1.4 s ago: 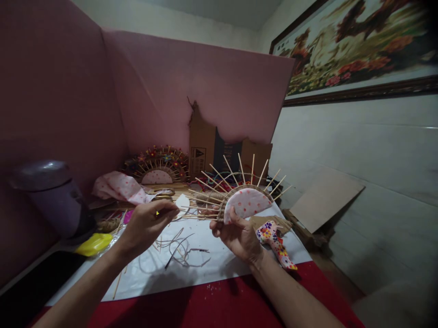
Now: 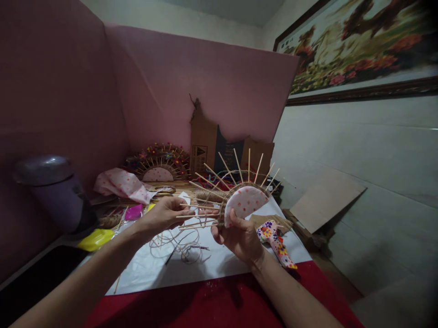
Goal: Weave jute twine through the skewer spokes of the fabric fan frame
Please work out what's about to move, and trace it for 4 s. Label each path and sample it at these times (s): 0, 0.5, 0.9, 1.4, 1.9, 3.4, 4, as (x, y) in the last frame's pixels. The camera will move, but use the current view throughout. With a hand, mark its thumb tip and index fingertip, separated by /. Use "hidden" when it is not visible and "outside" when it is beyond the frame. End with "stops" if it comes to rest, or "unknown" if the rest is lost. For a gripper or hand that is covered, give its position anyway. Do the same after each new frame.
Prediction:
jute twine strand: (178, 241) (177, 238) (178, 237) (190, 242) (191, 243) (186, 241) (193, 239)
left hand: (199, 211)/(183, 217) (191, 203)/(180, 212) (187, 206)/(179, 212) (194, 208)/(192, 213) (202, 202)/(198, 206) (202, 208)/(195, 213) (203, 220)/(199, 226)
right hand: (230, 209)/(227, 225) (229, 208)/(227, 221) (229, 208)/(226, 218) (223, 210)/(215, 224) (223, 209)/(209, 219) (227, 210)/(217, 220) (224, 213)/(215, 218)

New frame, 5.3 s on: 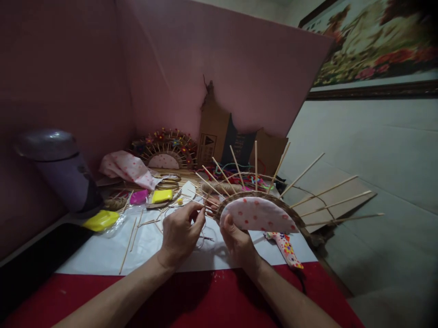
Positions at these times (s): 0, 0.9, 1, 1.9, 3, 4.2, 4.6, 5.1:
fabric fan frame with skewer spokes: (256, 210) (254, 201) (254, 200) (251, 202) (246, 204) stops
right hand: (226, 216)/(219, 211) (233, 206)/(223, 200) (233, 206)/(221, 198) (232, 208)/(219, 197) (227, 210)/(214, 199) (232, 206)/(217, 198) stops

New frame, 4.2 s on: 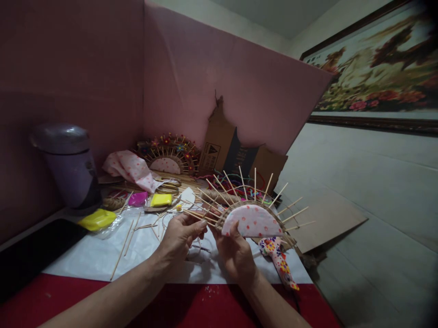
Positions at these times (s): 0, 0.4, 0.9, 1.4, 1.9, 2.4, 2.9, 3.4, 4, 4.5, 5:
fabric fan frame with skewer spokes: (250, 216) (251, 216) (250, 215) (249, 215) (251, 214) (249, 213) (250, 212) (250, 211) (245, 210) stops
jute twine strand: (201, 231) (201, 233) (200, 234) (200, 234) (195, 235) (195, 238) (197, 239) (196, 238) (197, 238) (198, 238) (197, 230)
left hand: (210, 222)/(207, 216) (204, 217)/(206, 222) (203, 220)/(207, 220) (204, 214)/(204, 217) (181, 201)/(188, 205) (206, 222)/(207, 220) (206, 219)/(208, 217) (205, 214)/(203, 216) (209, 219)/(208, 219) (209, 219)/(208, 220) (200, 214)/(195, 214)
right hand: (235, 217)/(221, 208) (235, 218)/(221, 210) (237, 217)/(222, 210) (235, 217)/(217, 211) (240, 217)/(225, 211) (241, 215)/(221, 209) (241, 215)/(227, 212) (240, 216)/(226, 212) (238, 217)/(221, 217) (239, 217)/(222, 214) (235, 219)/(226, 217)

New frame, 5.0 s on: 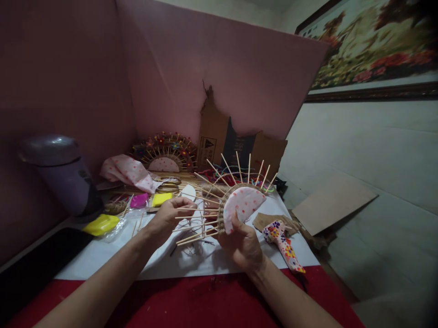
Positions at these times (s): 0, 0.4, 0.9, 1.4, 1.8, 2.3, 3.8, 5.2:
fabric fan frame with skewer spokes: (240, 200) (239, 201) (235, 201) (232, 201) (238, 201) (234, 202) (224, 204) (255, 194)
jute twine strand: (196, 226) (191, 226) (186, 225) (180, 223) (189, 226) (190, 230) (180, 223) hidden
left hand: (197, 210)/(193, 211) (188, 204)/(188, 207) (192, 209)/(192, 207) (186, 199)/(183, 198) (196, 204)/(193, 205) (202, 211)/(197, 214) (183, 199)/(181, 197) unknown
right hand: (232, 212)/(223, 210) (233, 210)/(223, 213) (225, 209)/(215, 217) (227, 211)/(217, 217) (233, 210)/(226, 211) (228, 215)/(221, 218) (220, 220)/(207, 229) (245, 205)/(234, 195)

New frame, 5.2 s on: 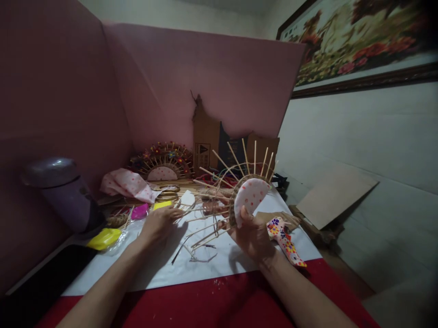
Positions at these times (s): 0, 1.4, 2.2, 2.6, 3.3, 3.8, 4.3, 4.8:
fabric fan frame with skewer spokes: (247, 194) (257, 191) (239, 199) (243, 197) (224, 212) (222, 214) (218, 215) (213, 219)
jute twine strand: hidden (195, 211) (183, 224) (183, 231) (185, 242) (182, 238) (178, 234) (174, 230)
right hand: (239, 205)/(228, 196) (247, 200)/(237, 198) (231, 211)/(222, 212) (236, 206)/(227, 207) (222, 229)/(207, 232) (226, 232)/(212, 240) (222, 232)/(210, 236) (219, 238)/(209, 239)

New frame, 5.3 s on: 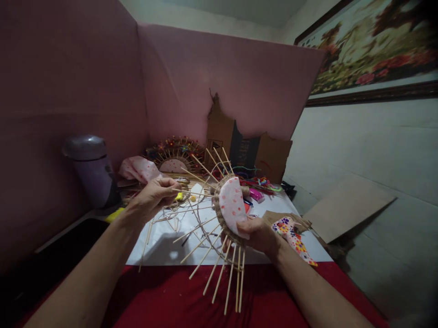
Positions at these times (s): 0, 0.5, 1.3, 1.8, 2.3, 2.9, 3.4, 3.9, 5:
fabric fan frame with skewer spokes: (229, 209) (229, 208) (222, 214) (221, 214) (220, 215) (223, 216) (222, 208) (220, 207) (219, 204)
jute twine strand: (185, 210) (191, 213) (182, 208) (182, 208) (187, 206) (181, 200) (193, 209) (191, 208) (188, 204)
left hand: (184, 189)/(174, 194) (195, 195)/(188, 200) (180, 186)/(177, 189) (186, 186)/(184, 189) (192, 185)/(188, 189) (181, 177)/(171, 180) (190, 196)/(187, 198) (188, 196)/(185, 190) (177, 181)/(184, 184)
right hand: (239, 226)/(224, 232) (239, 226)/(223, 234) (235, 237)/(215, 218) (233, 235)/(215, 211) (231, 235)/(216, 221) (238, 239)/(224, 234) (230, 227)/(217, 226) (229, 224)/(214, 223) (225, 215)/(212, 224)

